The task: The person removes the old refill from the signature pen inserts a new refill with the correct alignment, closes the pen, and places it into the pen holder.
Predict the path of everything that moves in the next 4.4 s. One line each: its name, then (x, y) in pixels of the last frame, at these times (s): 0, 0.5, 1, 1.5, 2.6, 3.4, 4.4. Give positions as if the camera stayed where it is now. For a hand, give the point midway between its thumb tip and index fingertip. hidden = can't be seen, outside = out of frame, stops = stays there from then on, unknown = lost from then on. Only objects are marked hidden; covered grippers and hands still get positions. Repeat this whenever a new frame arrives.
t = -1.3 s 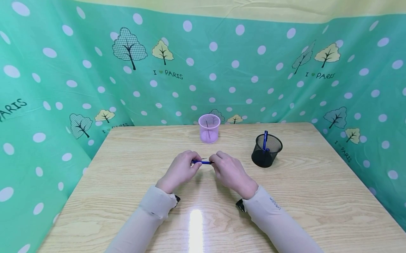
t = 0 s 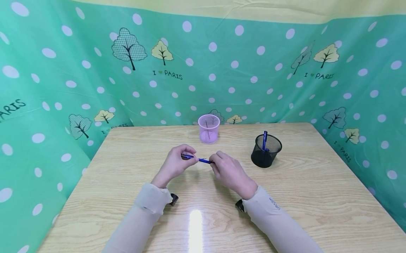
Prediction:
blue pen with black grip: (202, 160) (201, 158) (201, 155) (202, 155) (200, 153) (204, 151) (207, 148)
left hand: (194, 157) (193, 155) (195, 152) (196, 152) (194, 149) (199, 147) (201, 145)
right hand: (208, 164) (208, 164) (208, 164) (208, 164) (230, 156) (248, 151) (267, 148)

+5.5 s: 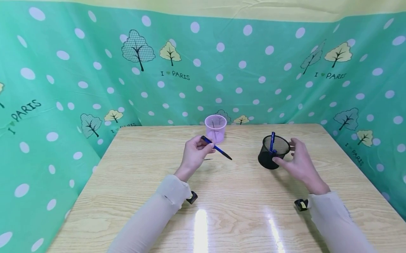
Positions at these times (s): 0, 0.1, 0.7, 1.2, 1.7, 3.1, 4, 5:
blue pen with black grip: (216, 148) (217, 148) (216, 148) (215, 148) (216, 148) (224, 146) (236, 137) (254, 134)
left hand: (210, 145) (210, 145) (210, 145) (210, 145) (211, 145) (218, 142) (228, 132) (248, 129)

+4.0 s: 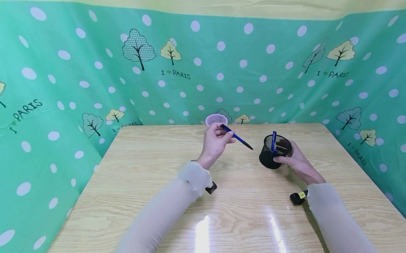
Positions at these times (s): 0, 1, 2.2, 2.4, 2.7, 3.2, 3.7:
blue pen with black grip: (237, 137) (255, 133) (268, 143) (268, 144) (270, 146) (270, 147) hidden
left hand: (229, 131) (248, 128) (262, 135) (263, 136) (264, 136) (265, 138) unknown

